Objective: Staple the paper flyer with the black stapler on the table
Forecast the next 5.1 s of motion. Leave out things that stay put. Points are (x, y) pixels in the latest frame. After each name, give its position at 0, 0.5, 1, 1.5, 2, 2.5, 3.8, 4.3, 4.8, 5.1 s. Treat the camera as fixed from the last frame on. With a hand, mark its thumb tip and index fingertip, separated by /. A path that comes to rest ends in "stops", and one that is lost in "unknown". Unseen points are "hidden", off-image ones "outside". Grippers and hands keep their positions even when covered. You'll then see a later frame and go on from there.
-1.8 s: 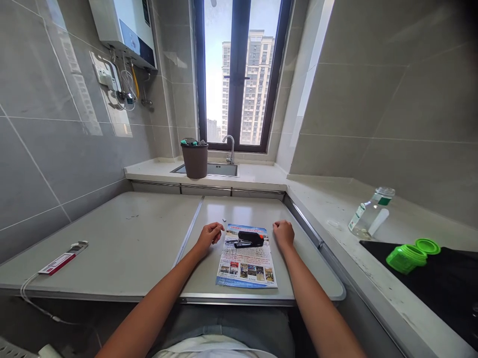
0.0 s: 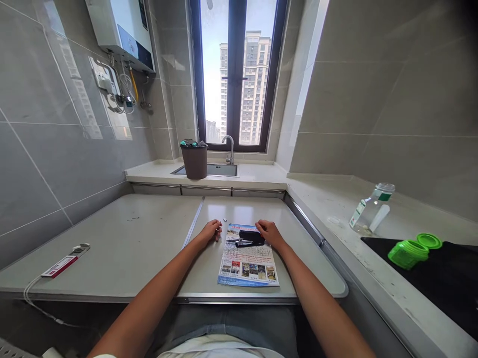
small strip of staples: (225, 221) (225, 221) (226, 225) (227, 230) (229, 234) (231, 236) (234, 239) hidden hidden hidden
left hand: (222, 222)/(222, 226) (221, 228)/(226, 225) (223, 226)/(227, 223) (220, 230)/(224, 229) (230, 235)/(232, 234) (232, 235)/(233, 236) (234, 242)/(236, 240) stops
right hand: (256, 223)/(262, 231) (255, 223)/(261, 231) (255, 224)/(261, 232) (247, 241)/(248, 234) (246, 242)/(247, 236) stops

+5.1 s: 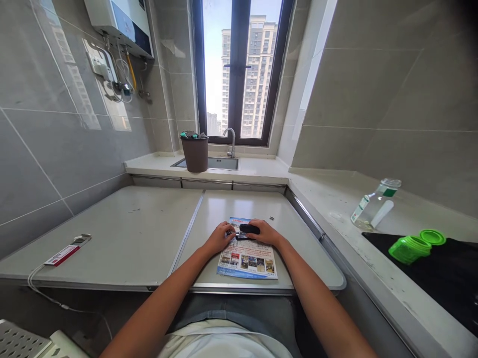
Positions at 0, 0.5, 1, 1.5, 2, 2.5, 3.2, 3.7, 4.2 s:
black stapler: (249, 231) (249, 231) (250, 232) (250, 232) (250, 230) (254, 228) (245, 235) (261, 214) (265, 219)
colorful paper flyer: (248, 248) (248, 248) (248, 248) (248, 248) (248, 248) (248, 248) (248, 248) (247, 243) (239, 234)
left hand: (235, 234)/(236, 234) (235, 234)/(236, 234) (235, 234)/(236, 233) (234, 236)/(236, 235) (233, 234)/(236, 234) (232, 230)/(234, 230) (236, 237)/(233, 232) (230, 234)/(231, 229) (225, 230)/(224, 223)
right hand: (246, 235)/(249, 232) (246, 235)/(248, 232) (246, 235)/(249, 232) (246, 235)/(249, 232) (247, 233)/(250, 230) (249, 231)/(255, 230) (240, 240)/(244, 236) (261, 214)/(260, 206) (266, 221)/(261, 212)

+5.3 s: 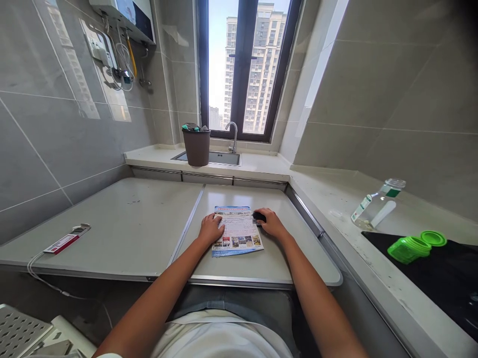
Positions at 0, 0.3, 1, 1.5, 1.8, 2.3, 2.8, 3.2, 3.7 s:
black stapler: (260, 217) (260, 216) (263, 218) (258, 216) (262, 215) (251, 216) (249, 224) (270, 227) (274, 229)
colorful paper flyer: (237, 229) (238, 229) (238, 229) (238, 228) (238, 228) (241, 236) (248, 241) (271, 244) (273, 243)
right hand: (259, 221)/(252, 213) (256, 217)/(252, 210) (255, 220)/(248, 221) (255, 220)/(251, 213) (264, 219)/(264, 216) (249, 219)/(251, 215) (247, 230)/(247, 223) (269, 232)/(265, 223) (291, 205)/(284, 218)

